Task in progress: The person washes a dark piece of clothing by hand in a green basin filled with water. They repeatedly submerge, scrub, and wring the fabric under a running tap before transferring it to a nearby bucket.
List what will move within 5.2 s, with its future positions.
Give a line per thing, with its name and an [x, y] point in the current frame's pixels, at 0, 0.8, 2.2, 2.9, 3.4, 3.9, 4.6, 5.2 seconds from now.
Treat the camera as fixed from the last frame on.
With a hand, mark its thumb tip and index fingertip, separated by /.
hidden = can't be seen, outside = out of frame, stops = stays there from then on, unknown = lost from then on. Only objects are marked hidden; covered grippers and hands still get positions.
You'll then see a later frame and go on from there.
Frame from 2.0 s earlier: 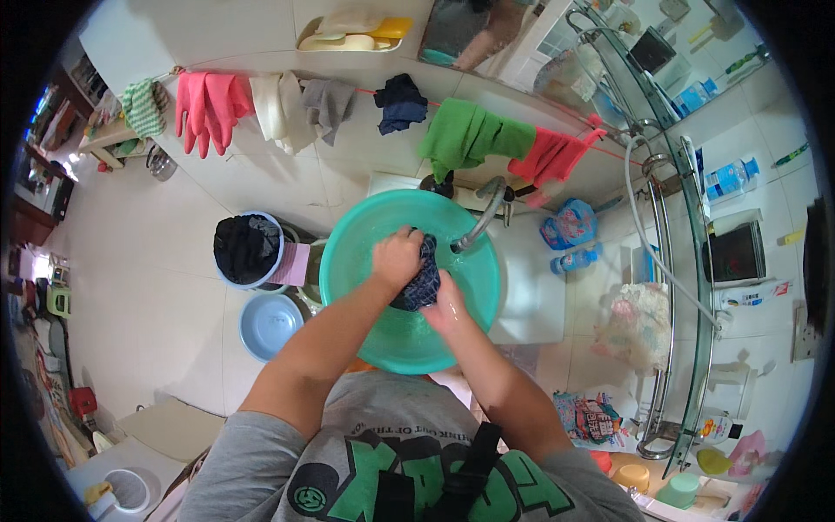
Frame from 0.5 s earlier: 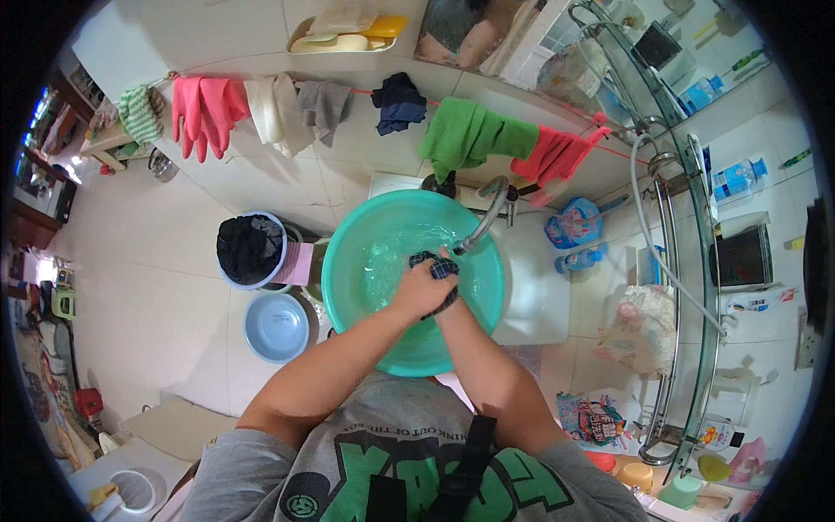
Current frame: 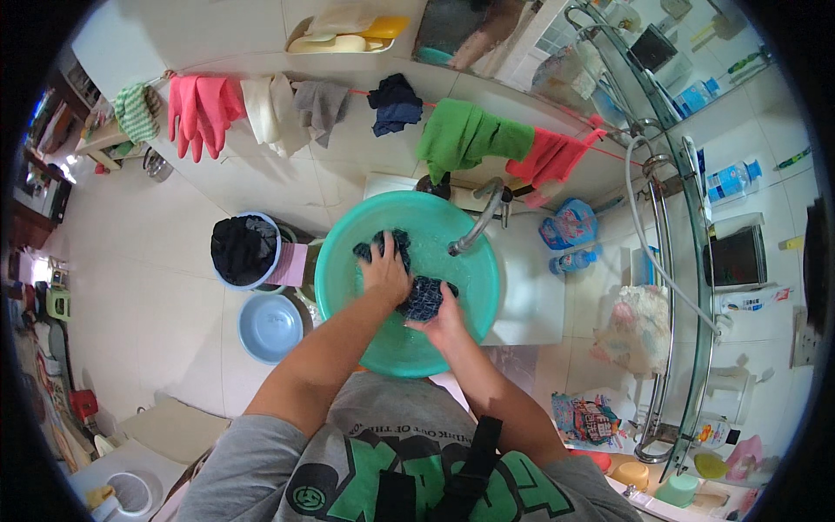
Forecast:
left hand: [409, 270]/[393, 248] [408, 271]/[388, 248] [427, 275]/[421, 264] [413, 271]/[398, 250] [427, 258]/[410, 252] [421, 272]/[409, 249] [410, 274]/[410, 261] [421, 256]/[407, 227]
right hand: [441, 280]/[423, 282] [432, 292]/[443, 278] [436, 255]/[404, 260] [447, 273]/[450, 271] [421, 257]/[403, 263] [434, 256]/[426, 256] [441, 278]/[425, 283] [431, 269]/[426, 267]

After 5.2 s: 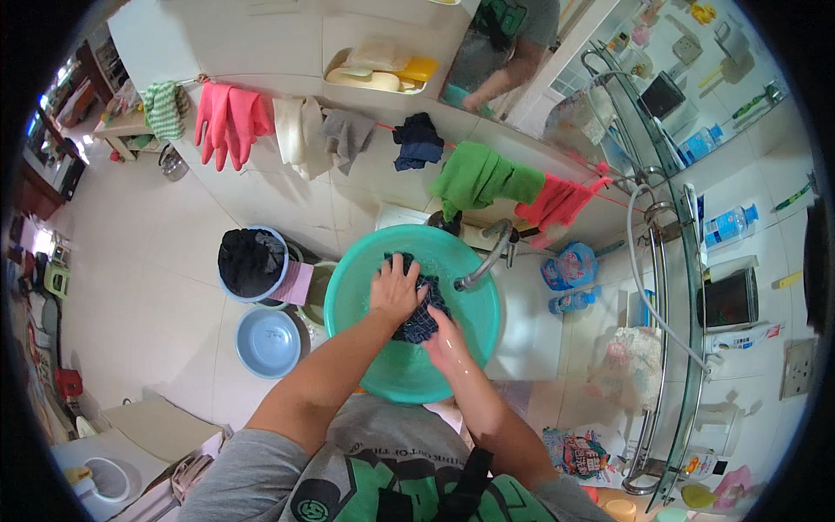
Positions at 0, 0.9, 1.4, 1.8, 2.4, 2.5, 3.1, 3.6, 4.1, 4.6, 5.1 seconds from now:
navy plaid garment: [417, 307] [417, 315] [424, 307] [416, 288] [424, 308] [424, 318] [414, 293] [413, 310] [418, 300] [425, 303] [424, 305]
left hand: [425, 290]/[413, 261] [415, 298]/[407, 265] [431, 290]/[428, 289] [419, 279]/[408, 284] [419, 313]/[415, 285] [431, 311]/[423, 288] [430, 310]/[423, 292] [440, 325]/[435, 308] [424, 306]/[413, 276] [429, 293]/[414, 302] [426, 308]/[414, 284]
right hand: [434, 303]/[428, 300] [437, 316]/[438, 308] [434, 281]/[413, 281] [427, 280]/[408, 282] [447, 301]/[441, 306] [443, 288]/[420, 295] [438, 279]/[409, 283] [450, 285]/[420, 287] [458, 315]/[446, 320] [438, 285]/[420, 287] [442, 306]/[419, 309]

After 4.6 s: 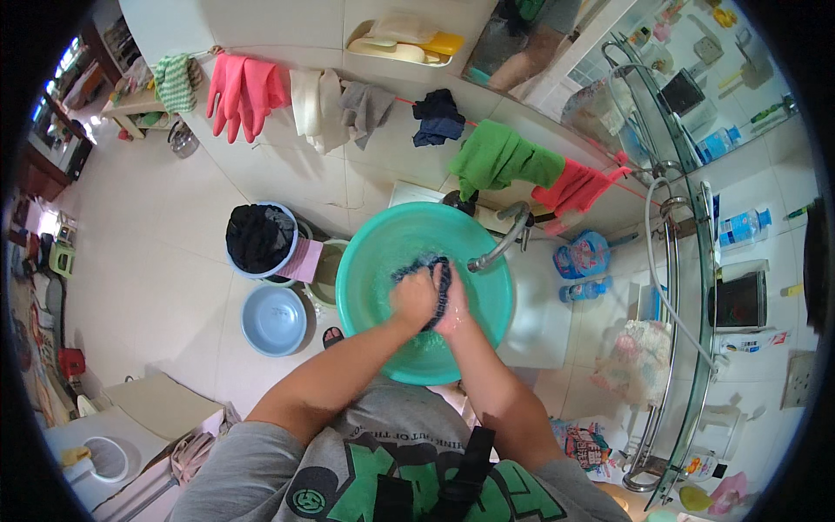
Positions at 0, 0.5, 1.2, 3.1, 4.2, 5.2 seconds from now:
navy plaid garment: [436, 282] [435, 284] [434, 277] [417, 290] [418, 275] [432, 280]
left hand: [441, 271]/[425, 280] [436, 287]/[425, 262] [435, 282]/[427, 249] [410, 303]/[426, 270] [419, 304]/[430, 273] [428, 293]/[426, 260]
right hand: [450, 263]/[432, 265] [452, 285]/[429, 288] [467, 295]/[466, 289] [432, 322]/[443, 293] [437, 308]/[451, 284] [446, 303]/[462, 282]

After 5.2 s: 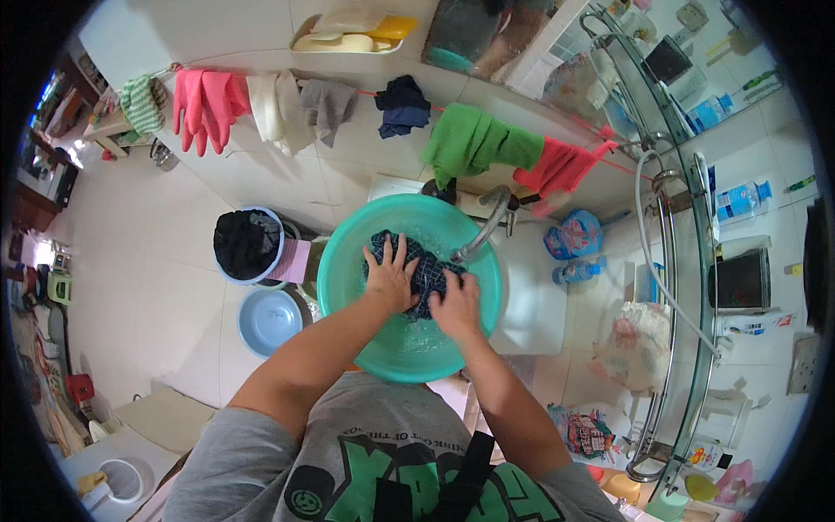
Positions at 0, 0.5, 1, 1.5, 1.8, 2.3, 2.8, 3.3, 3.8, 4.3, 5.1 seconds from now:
navy plaid garment: [419, 273] [431, 282] [404, 279] [414, 279] [407, 279] [424, 254] [404, 254] [418, 264] [411, 283] [404, 270] [404, 282]
left hand: [415, 286]/[411, 253] [430, 264]/[419, 260] [403, 303]/[407, 262] [414, 259]/[404, 239] [387, 306]/[406, 252] [401, 266]/[405, 234] [417, 246]/[415, 211] [382, 250]/[389, 258] [412, 263]/[434, 292] [394, 291]/[399, 269] [410, 282]/[432, 284]
right hand: [435, 295]/[450, 272] [430, 253]/[411, 261] [418, 313]/[432, 274] [427, 259]/[412, 263] [430, 305]/[440, 292] [439, 296]/[460, 260] [434, 265]/[396, 262] [391, 304]/[409, 269] [434, 275]/[414, 244] [416, 297]/[416, 270] [417, 277]/[393, 253]

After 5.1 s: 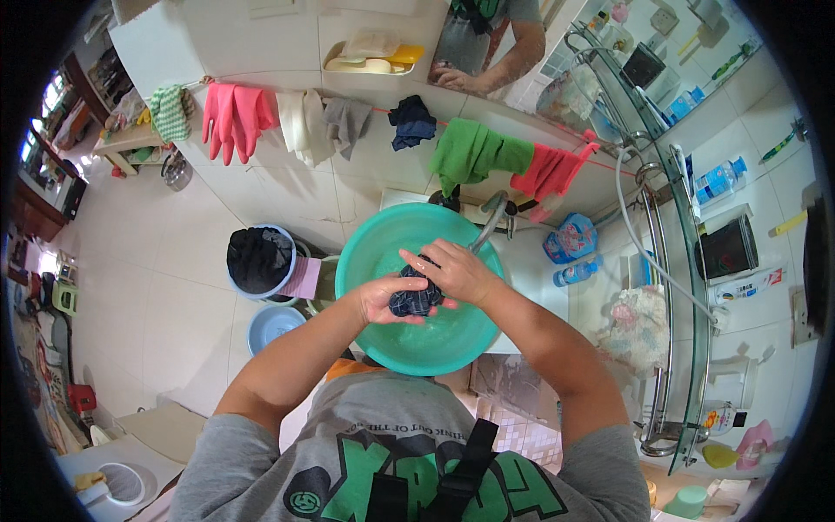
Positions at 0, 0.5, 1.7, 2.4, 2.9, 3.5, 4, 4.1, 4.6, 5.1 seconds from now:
navy plaid garment: [416, 291] [424, 280] [298, 293] [286, 335] stops
black garment: [257, 258] [257, 258] [257, 258] [257, 258] [257, 258] [249, 252] [174, 217] [157, 194] [200, 94] [392, 236]
left hand: [425, 277]/[444, 283] [414, 283]/[417, 270] [286, 314]/[272, 285] [281, 381]/[278, 388] [274, 289]/[276, 289] [243, 267]/[241, 262] [136, 212]/[138, 198] [109, 185]/[110, 167] unknown
right hand: [431, 274]/[410, 251] [431, 293]/[431, 285] [430, 303]/[422, 300] [436, 321]/[448, 299] [457, 339]/[468, 312] [451, 334]/[462, 315] [441, 317]/[451, 305] [436, 311]/[444, 293] [215, 275]/[221, 218] [451, 223]/[445, 209]

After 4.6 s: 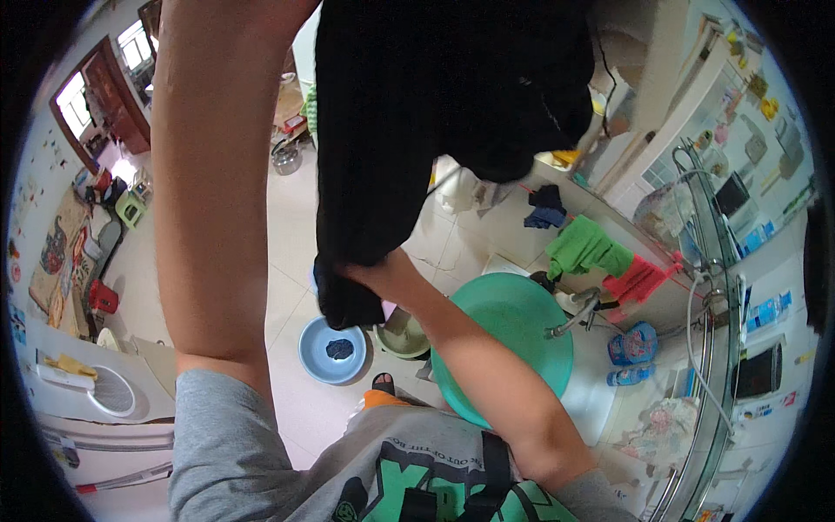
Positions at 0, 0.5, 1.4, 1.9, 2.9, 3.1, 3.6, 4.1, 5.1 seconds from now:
black garment: [424, 117] [518, 301] [496, 351] [493, 355] [534, 356] [546, 354] [506, 351] [494, 348] [529, 340]
right hand: [356, 269]/[375, 223] [566, 307]/[562, 293] [510, 365]/[533, 335] [502, 358]/[526, 338] [604, 348]/[603, 333] [612, 348]/[613, 332] [528, 385]/[542, 376] [502, 375]/[521, 355] [521, 371]/[543, 347]

